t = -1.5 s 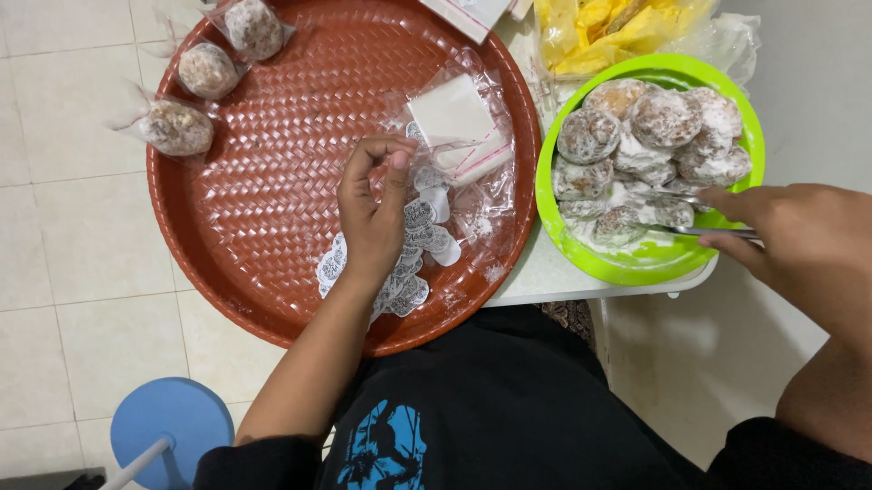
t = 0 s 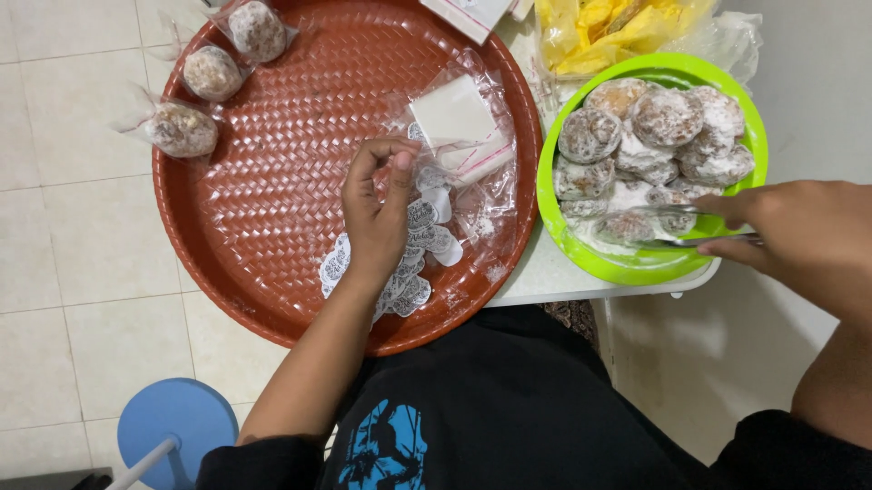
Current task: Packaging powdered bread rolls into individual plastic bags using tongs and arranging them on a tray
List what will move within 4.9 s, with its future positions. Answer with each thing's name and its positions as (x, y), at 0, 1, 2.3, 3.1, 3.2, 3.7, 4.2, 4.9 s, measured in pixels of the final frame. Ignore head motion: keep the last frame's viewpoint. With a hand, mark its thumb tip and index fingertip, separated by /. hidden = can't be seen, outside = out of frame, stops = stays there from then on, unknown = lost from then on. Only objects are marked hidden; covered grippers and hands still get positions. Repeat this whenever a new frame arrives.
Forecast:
metal tongs: (688, 227) (679, 250) (716, 232) (643, 192) (644, 191) (649, 195) (674, 241) (681, 235)
right hand: (700, 249)/(703, 203) (695, 278)/(697, 228) (723, 257)/(715, 217) (704, 214)/(692, 229) (699, 214)/(688, 225) (709, 206)/(694, 212) (699, 264)/(684, 215) (698, 265)/(686, 209)

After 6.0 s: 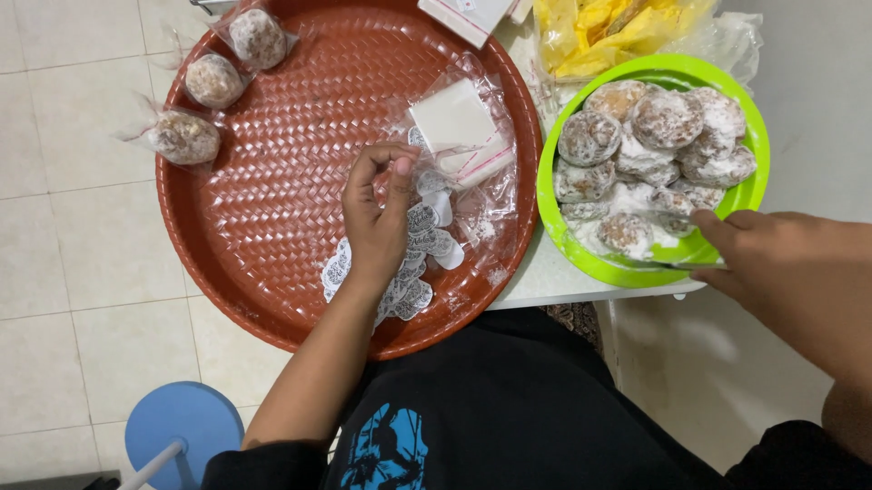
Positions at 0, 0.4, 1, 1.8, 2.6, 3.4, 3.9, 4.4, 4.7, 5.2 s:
metal tongs: (677, 242) (691, 236) (651, 200) (686, 230) (687, 232) (671, 229) (628, 232) (645, 223) (677, 221) (689, 228)
powdered bread roll: (624, 234) (624, 238) (624, 238) (623, 237) (625, 235) (629, 223) (627, 216) (629, 218) stops
right hand: (698, 276)/(705, 217) (700, 259)/(704, 213) (663, 217)/(687, 208) (706, 251)/(706, 220) (702, 262)/(706, 210) (688, 264)/(703, 222) (695, 236)/(638, 221) (697, 233)/(664, 221) (698, 240)/(686, 201) (707, 247)/(706, 208)

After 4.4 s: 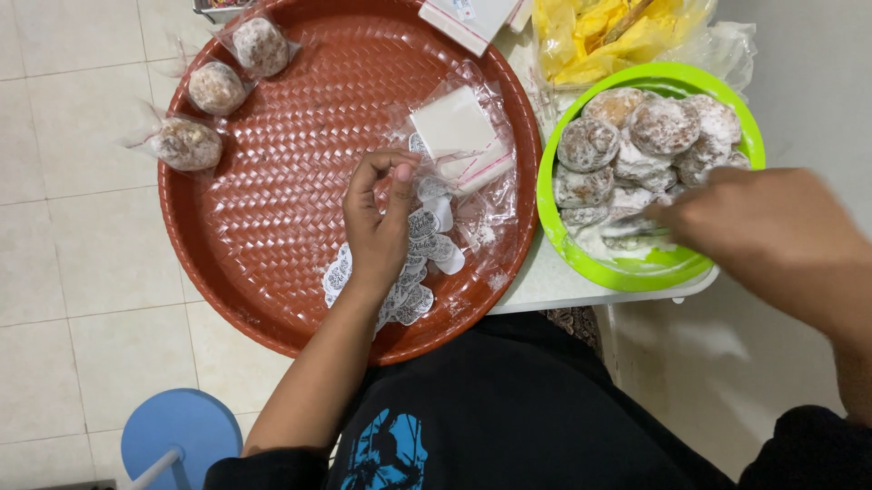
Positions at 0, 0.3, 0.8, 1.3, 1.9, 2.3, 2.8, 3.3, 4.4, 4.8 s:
metal tongs: (644, 226) (675, 224) (688, 231) (680, 220) (685, 231) (677, 240) (673, 232) (669, 221) (630, 239) (700, 205)
powdered bread roll: (628, 222) (632, 224) (629, 228) (628, 228) (629, 229) (629, 236) (633, 226) (638, 212) stops
right hand: (696, 236)/(663, 225) (697, 243)/(684, 204) (706, 250)/(704, 212) (699, 239)/(690, 213) (701, 264)/(698, 209) (694, 277)/(709, 241) (702, 261)/(707, 229) (720, 237)/(695, 205) (702, 237)/(647, 231) (716, 232)/(707, 186)

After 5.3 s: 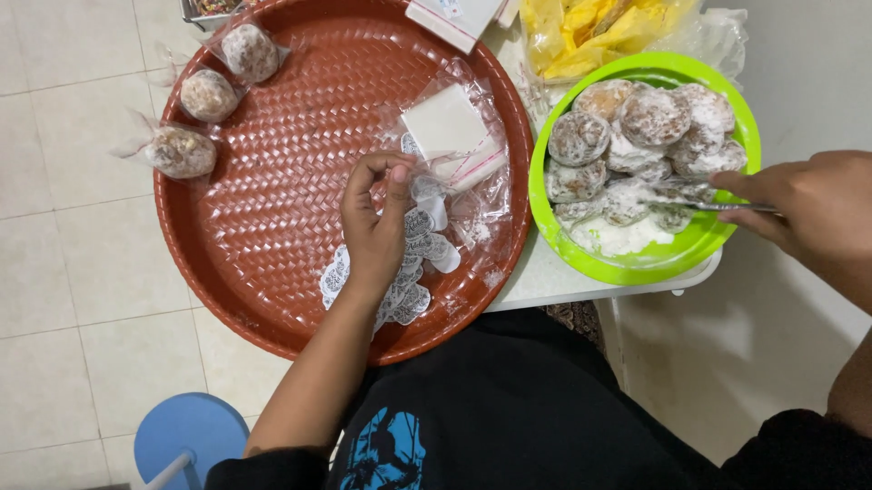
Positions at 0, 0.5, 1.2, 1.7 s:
metal tongs: (703, 195) (696, 208) (682, 218) (683, 221)
powdered bread roll: (627, 201) (630, 200) (632, 214) (650, 216)
right hand: (718, 225)/(711, 182) (705, 238)/(716, 180) (688, 250)/(702, 209) (689, 257)/(706, 212)

